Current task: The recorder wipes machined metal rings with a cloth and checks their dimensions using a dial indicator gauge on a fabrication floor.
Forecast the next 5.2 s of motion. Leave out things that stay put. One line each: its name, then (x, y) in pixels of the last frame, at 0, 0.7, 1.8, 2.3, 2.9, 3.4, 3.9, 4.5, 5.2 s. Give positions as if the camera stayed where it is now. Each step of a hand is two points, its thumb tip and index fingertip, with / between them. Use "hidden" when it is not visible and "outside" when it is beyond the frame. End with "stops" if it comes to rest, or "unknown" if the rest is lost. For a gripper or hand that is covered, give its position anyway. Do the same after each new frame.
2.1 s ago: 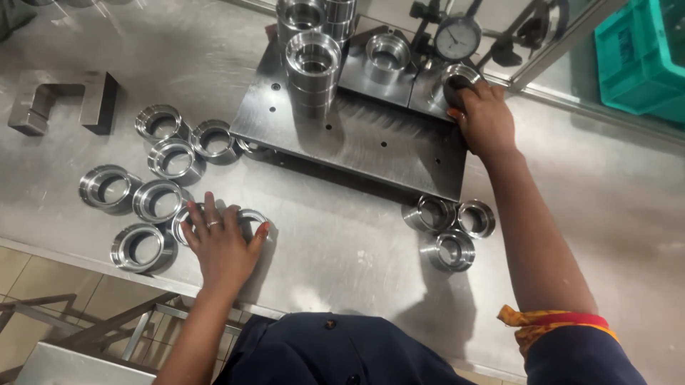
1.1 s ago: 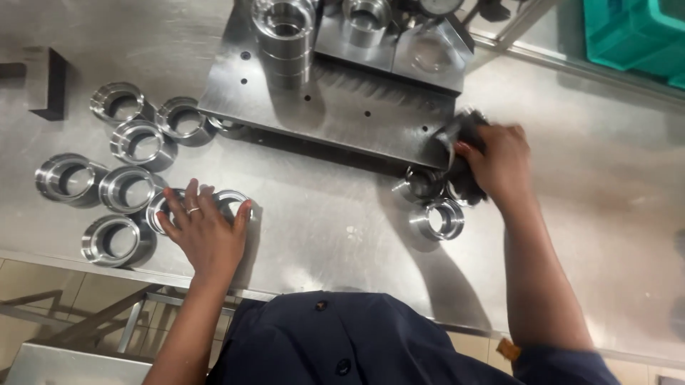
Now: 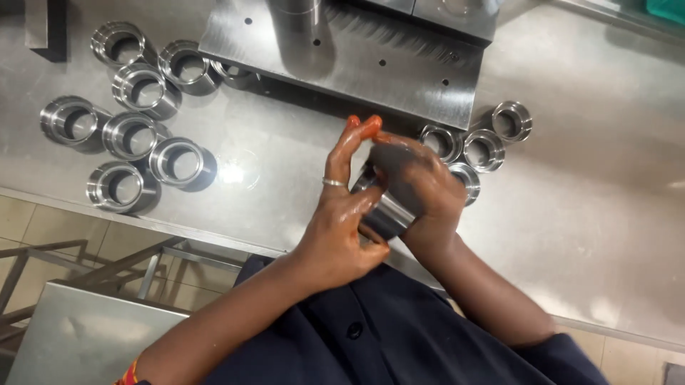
dark wiping cloth: (396, 171) (402, 156) (362, 192) (394, 183) (469, 18) (512, 61) (523, 162) (511, 135) (377, 143)
machined steel ring: (383, 205) (351, 188) (354, 202) (382, 154) outside (483, 1) (537, 126) (537, 137) (537, 158)
machined steel ring: (178, 163) (178, 163) (178, 163) (178, 163) (178, 163) (178, 163) (178, 163) (220, 170) (371, 202)
left hand: (391, 222)/(394, 194) (355, 213)/(369, 144) (338, 167)/(361, 169) (304, 159)/(300, 141) (207, 151)/(162, 131) (211, 153)/(165, 131) (189, 166)/(136, 141) (239, 171)/(188, 166) (381, 232)/(394, 183)
right hand: (373, 177)/(383, 161) (380, 178)/(392, 151) (362, 224)/(353, 198) (397, 194)/(391, 176) (461, 30)/(480, 14) (455, 15)/(475, 13) (529, 144)/(549, 139) (562, 148)/(532, 88) (364, 178)/(363, 169)

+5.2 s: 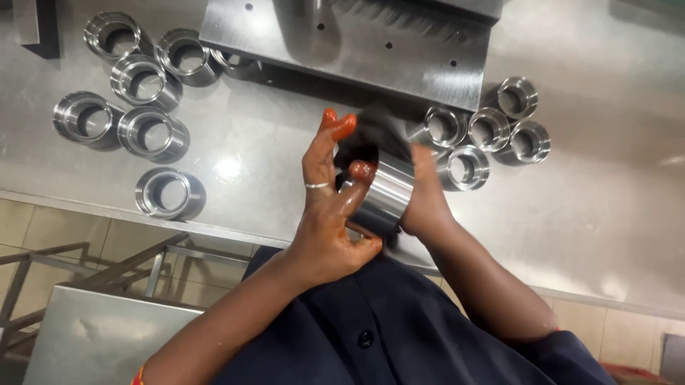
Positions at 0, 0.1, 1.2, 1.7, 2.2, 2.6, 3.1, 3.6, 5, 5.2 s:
dark wiping cloth: (375, 134) (376, 127) (378, 161) (349, 186) (479, 17) (521, 29) (516, 25) (563, 135) (380, 182) (422, 188)
machined steel ring: (377, 190) (375, 185) (330, 153) (331, 163) (469, 6) outside outside (586, 101) (554, 101) (554, 101)
machined steel ring: (167, 194) (167, 194) (167, 194) (167, 194) (167, 194) (167, 194) (167, 194) (218, 186) (367, 151) (354, 160)
left hand: (380, 223)/(394, 173) (383, 220)/(391, 172) (297, 143)/(335, 137) (302, 143)/(337, 145) (197, 154)/(153, 129) (205, 156)/(178, 142) (200, 154)/(171, 141) (250, 197)/(223, 200) (351, 182)/(375, 119) (325, 169)/(351, 121)
right hand: (362, 169)/(361, 160) (355, 179)/(356, 175) (355, 182)/(375, 161) (344, 239)/(344, 201) (466, 41)/(473, 22) (448, 2)/outside outside (568, 108)/(583, 108) (370, 197)/(374, 181) (391, 202)/(412, 176)

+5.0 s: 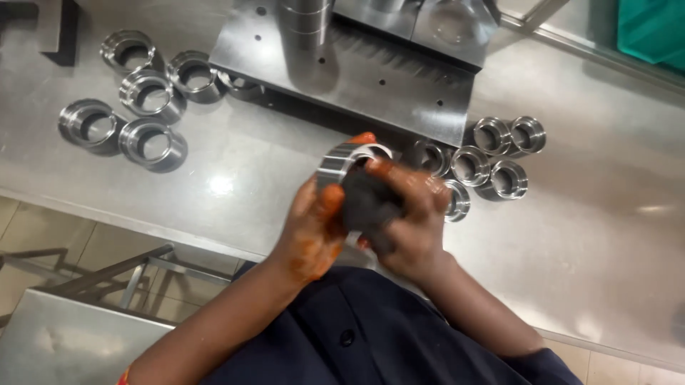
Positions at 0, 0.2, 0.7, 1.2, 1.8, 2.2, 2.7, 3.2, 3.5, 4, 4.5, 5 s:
dark wiping cloth: (369, 203) (409, 211) (376, 191) (395, 179) (509, 71) (511, 71) (529, 182) (552, 182) (382, 177) (377, 166) (404, 237) (389, 268)
machined steel ring: (351, 176) (341, 185) (334, 192) (367, 143) (477, 17) (473, 22) (570, 143) (559, 158) (550, 171) stops
machined steel ring: (147, 94) (147, 94) (147, 94) (147, 94) (147, 94) (147, 94) (237, 140) (326, 182) (414, 218) (366, 216) (334, 207) (387, 189)
machined steel ring: (89, 124) (89, 124) (89, 124) (89, 124) (89, 124) (89, 124) (166, 157) (212, 167) stops
left hand: (340, 203)/(366, 144) (317, 189)/(344, 145) (291, 158)/(328, 155) (321, 158)/(327, 137) (189, 116)/(142, 91) (190, 113)/(141, 84) (244, 155)/(201, 123) (330, 213)/(318, 187) (382, 248)/(389, 221) (379, 257)/(375, 222) (276, 186)/(348, 162) (404, 258)/(412, 203)
right hand: (360, 217)/(364, 202) (379, 223)/(400, 199) (371, 222)/(379, 204) (397, 184)/(385, 159) (444, 33)/(464, 33) (440, 31)/(465, 39) (557, 154)/(570, 152) (554, 179)/(561, 162) (367, 199)/(374, 180) (362, 198)/(360, 184) (383, 260)/(398, 249) (447, 165)/(391, 161)

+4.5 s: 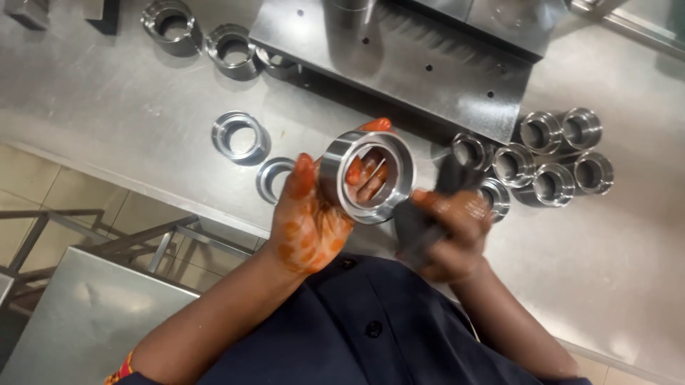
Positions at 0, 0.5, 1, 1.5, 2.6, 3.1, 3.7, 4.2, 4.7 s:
dark wiping cloth: (426, 219) (406, 250) (441, 231) (606, 69) (505, 97) (514, 244) (458, 304) (480, 192) (417, 233)
machined steel ring: (369, 176) (422, 164) (393, 187) (521, 13) (532, 56) (554, 196) (549, 186) stops
machined steel ring: (278, 180) (278, 180) (278, 180) hidden hidden (323, 188) (486, 236) (432, 194) (386, 176)
left hand: (299, 151)/(376, 133) (426, 242)/(444, 183) (371, 206)/(389, 184) (317, 162)/(295, 118) (312, 159)/(303, 143) (341, 213)/(322, 191) (469, 264)/(486, 234) (437, 235)/(432, 157) (371, 169)/(409, 140)
right hand: (401, 241)/(418, 232) (484, 146)/(420, 138) (436, 194)/(406, 185) (510, 48)/(519, 38) (504, 88)/(522, 81) (539, 216)/(550, 201) (444, 215)/(439, 192) (462, 201)/(470, 173) (417, 189)/(437, 148)

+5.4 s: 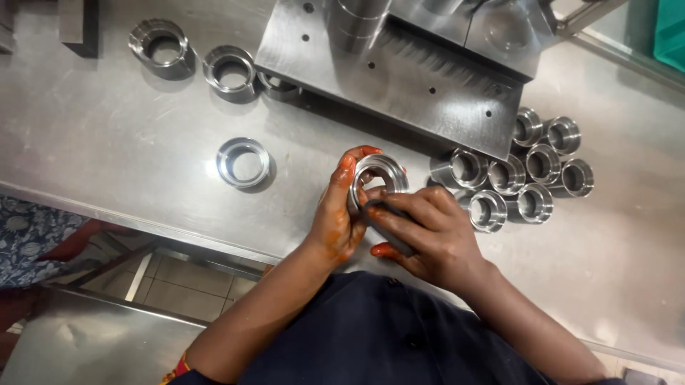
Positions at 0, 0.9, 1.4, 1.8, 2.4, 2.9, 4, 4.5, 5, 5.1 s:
dark wiping cloth: (392, 219) (553, 66) (493, 102) (532, 278) (468, 174) (490, 168) (427, 216) (417, 226) (514, 45) (570, 54)
machined steel ring: (378, 184) (521, 13) (523, 22) (547, 225) (523, 226) stops
machined steel ring: (243, 163) (243, 163) (243, 163) (311, 185) (495, 215) (450, 231) (379, 208) (409, 180) (514, 9) outside
machined steel ring: (230, 71) (230, 71) (230, 71) (230, 71) (230, 71) (230, 71) (230, 71) (230, 71) (222, 59) (225, 53)
left hand: (345, 157)/(377, 151) (295, 190)/(263, 171) (301, 191)/(269, 172) (321, 204)/(298, 185) (455, 254)/(459, 192) (424, 261)/(442, 218) (334, 169)/(372, 158) (370, 164)/(386, 147) (242, 62)/(184, 27) (254, 63)/(187, 26)
right hand: (370, 254)/(365, 214) (485, 30)/(508, 21) (484, 45)/(510, 38) (530, 238)/(545, 236) (414, 236)/(409, 234) (405, 207)/(423, 176) (403, 244)/(404, 208) (413, 221)/(414, 193) (500, 53)/(509, 32) (496, 36)/(509, 17)

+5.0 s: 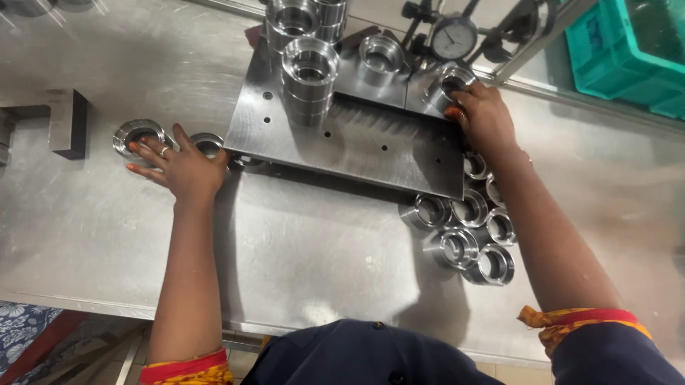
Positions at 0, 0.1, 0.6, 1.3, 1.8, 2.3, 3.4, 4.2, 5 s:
dark wiping cloth: (458, 107) (504, 110) (502, 124) (451, 142) (534, 259) (402, 262) (522, 301) (405, 329) (444, 263)
machined steel ring: (449, 86) (456, 73) (454, 81) (456, 112) (552, 236) (541, 276) stops
machined steel ring: (140, 141) (140, 141) (162, 152) (218, 220) stops
machined steel ring: (207, 148) (209, 142) (211, 170) (256, 243) (245, 254) stops
machined steel ring: (249, 161) (249, 161) (255, 176) (299, 247) (295, 246) (295, 246) (304, 247) (401, 286) (374, 267)
left hand: (225, 145)/(170, 122) (236, 144)/(173, 121) (240, 178)/(189, 155) (283, 251)/(240, 221) (313, 247)/(292, 212) (396, 244)/(387, 235) (337, 268)/(307, 242) (403, 322)/(408, 288) (376, 295)/(374, 230)
right hand: (448, 114)/(452, 98) (442, 101)/(449, 86) (429, 93)/(446, 88) (448, 128)/(463, 122) (541, 243)/(567, 219) (413, 260)/(425, 233) (535, 312)/(471, 286) (372, 276)/(372, 263) (421, 304)/(424, 242)

